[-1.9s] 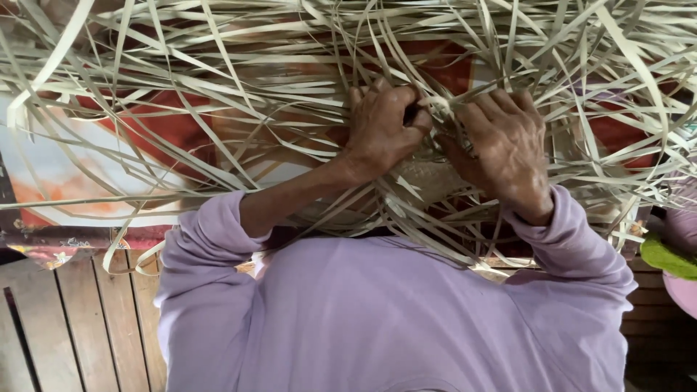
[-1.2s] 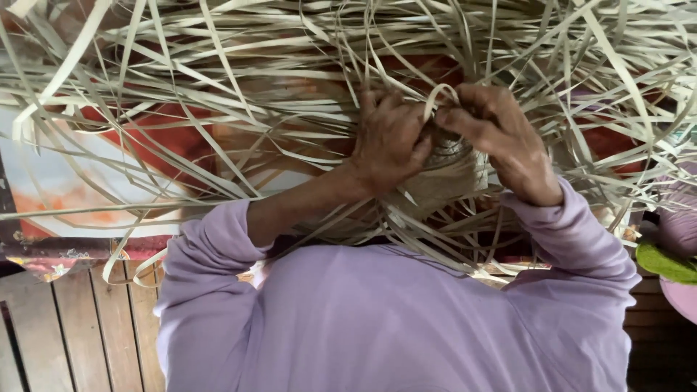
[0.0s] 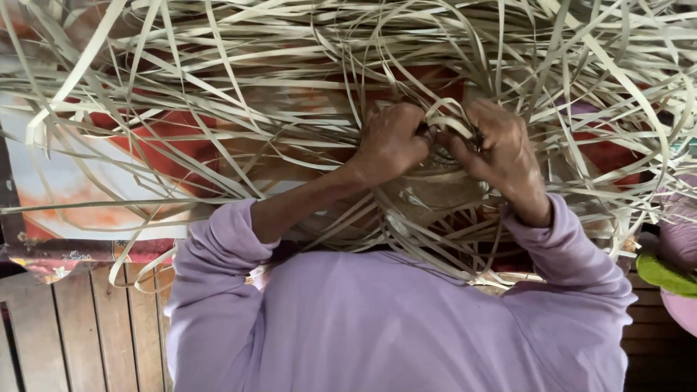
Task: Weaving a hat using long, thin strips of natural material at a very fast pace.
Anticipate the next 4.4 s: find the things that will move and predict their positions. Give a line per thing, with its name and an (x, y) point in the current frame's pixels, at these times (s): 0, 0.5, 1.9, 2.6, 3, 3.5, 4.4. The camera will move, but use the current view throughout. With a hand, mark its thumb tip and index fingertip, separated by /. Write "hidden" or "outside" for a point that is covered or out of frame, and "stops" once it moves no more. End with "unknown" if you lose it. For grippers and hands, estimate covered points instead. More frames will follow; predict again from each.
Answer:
left hand: (426, 134)/(412, 149) (436, 137)/(421, 142) (434, 141)/(423, 142) (461, 128)/(448, 121) (442, 130)/(445, 133) (439, 127)/(436, 129) (441, 121)/(428, 127)
right hand: (449, 139)/(461, 135) (437, 160)/(441, 145) (461, 157)/(473, 150) (467, 116)/(473, 90) (462, 120)/(480, 110) (482, 141)/(476, 132) (425, 148)/(454, 117)

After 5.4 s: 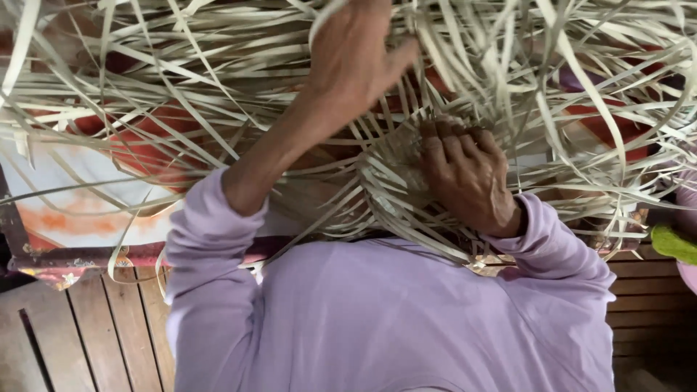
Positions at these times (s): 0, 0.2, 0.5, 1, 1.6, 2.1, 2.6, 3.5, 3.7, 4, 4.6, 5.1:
partly woven straw hat with long loose strip ends: (423, 159) (419, 162) (416, 166) (409, 175) (397, 185) (397, 192) (402, 192) (405, 186) (405, 184) (405, 186) (410, 187) (412, 190)
left hand: (409, 39)/outside (419, 103)/(400, 37) (375, 146)/(343, 150) (369, 153)/(352, 166) (353, 159)/(361, 158) (365, 159)/(369, 161) (371, 158)/(373, 162) (372, 156)/(373, 158) (371, 149)/(380, 150) (375, 145)/(378, 151) (376, 149)/(379, 152) (381, 151)/(385, 153)
right hand: (406, 148)/(425, 124) (415, 139)/(427, 122) (424, 141)/(429, 126) (395, 168)/(395, 138) (361, 176)/(364, 172) (377, 196)/(374, 192) (393, 181)/(397, 174) (398, 152)/(394, 133) (385, 159)/(380, 141) (399, 181)/(399, 173) (397, 173)/(409, 166) (399, 175)/(399, 170)

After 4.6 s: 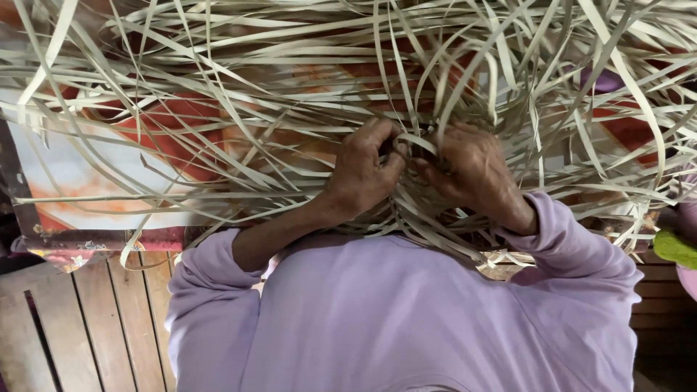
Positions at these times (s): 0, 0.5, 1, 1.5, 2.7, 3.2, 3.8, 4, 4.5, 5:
partly woven straw hat with long loose strip ends: (429, 179) (432, 181) (434, 180) (431, 185) (448, 187) (443, 184) (445, 185) (443, 184) (446, 186) (450, 177)
left hand: (398, 139)/(401, 142) (403, 141)/(407, 143) (407, 141)/(407, 145) (402, 141)/(407, 143) (418, 156)/(416, 144) (408, 141)/(408, 148) (410, 146)/(422, 136) (412, 151)/(423, 135) (412, 155)/(424, 139) (417, 144)/(422, 129)
right hand: (416, 164)/(427, 158) (420, 166)/(421, 161) (423, 143)/(417, 122) (428, 167)/(430, 157) (457, 161)/(443, 149) (430, 149)/(415, 117) (436, 155)/(436, 144) (447, 157)/(454, 157) (436, 166)/(441, 168) (480, 155)/(460, 127)

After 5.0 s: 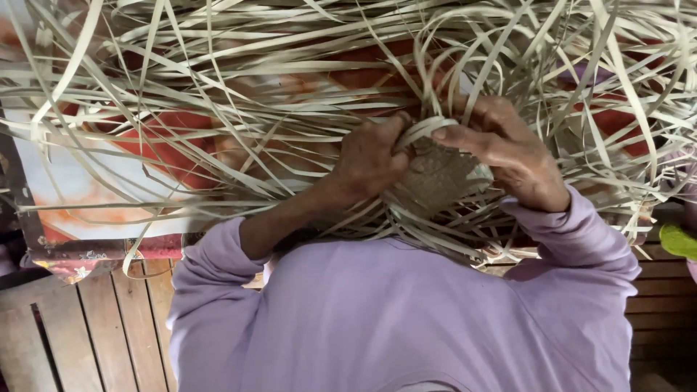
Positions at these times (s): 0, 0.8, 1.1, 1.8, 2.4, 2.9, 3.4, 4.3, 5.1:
partly woven straw hat with long loose strip ends: (436, 176) (430, 154) (433, 151) (435, 146) (436, 144) (442, 136) (448, 130) (448, 124) (442, 141)
left hand: (404, 146)/(408, 132) (425, 106)/(434, 103) (441, 90)/(456, 70) (436, 67)/(442, 52) (436, 42)/(437, 30) (397, 2)/outside outside outside (435, 115)/(432, 103)
right hand: (459, 151)/(438, 126) (393, 173)/(412, 131) (406, 142)/(430, 103) (407, 152)/(433, 117) (406, 156)/(434, 141) (422, 157)/(438, 127) (435, 174)/(460, 148) (440, 141)/(474, 111) (455, 101)/(461, 91)

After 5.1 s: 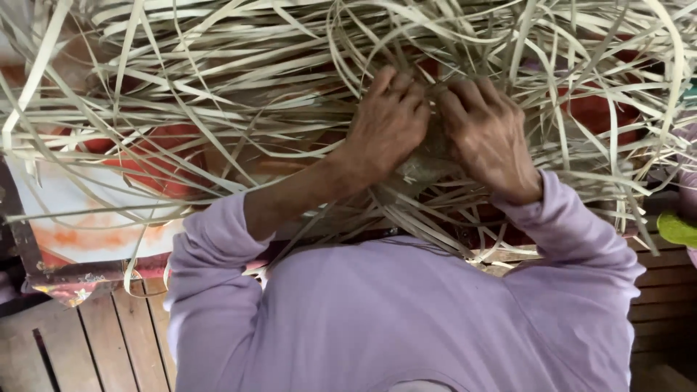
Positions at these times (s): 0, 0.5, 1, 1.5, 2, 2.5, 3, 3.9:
partly woven straw hat with long loose strip ends: (429, 144) (423, 147) (418, 148) (414, 145) (413, 144) (422, 138) (422, 137) (428, 138)
left hand: (421, 118)/(417, 107) (410, 124)/(415, 108) (414, 124)/(418, 113) (455, 62)/(448, 72) (397, 20)/(406, 15) (437, 72)/(430, 42) (456, 78)/(455, 73) (451, 53)/(471, 44)
right hand: (439, 104)/(443, 95) (432, 86)/(421, 75) (422, 114)/(431, 119) (419, 129)/(422, 122) (417, 137)/(425, 117) (559, 69)/(566, 49) (535, 37)/(525, 32) (513, 82)/(509, 81)

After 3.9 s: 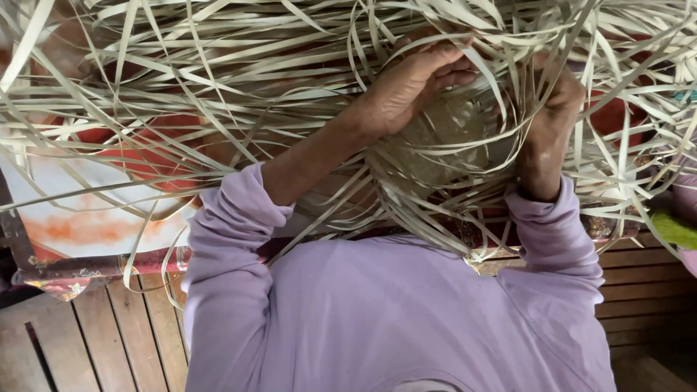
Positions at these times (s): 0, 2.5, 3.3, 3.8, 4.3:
partly woven straw hat with long loose strip ends: (433, 137) (427, 152) stops
left hand: (462, 52)/(481, 42) (444, 109)/(452, 123) (465, 114)/(453, 120) (465, 118)/(456, 121) (458, 107)/(462, 83)
right hand: (522, 82)/(517, 81) (676, 164)/(630, 176) (663, 206)/outside unknown

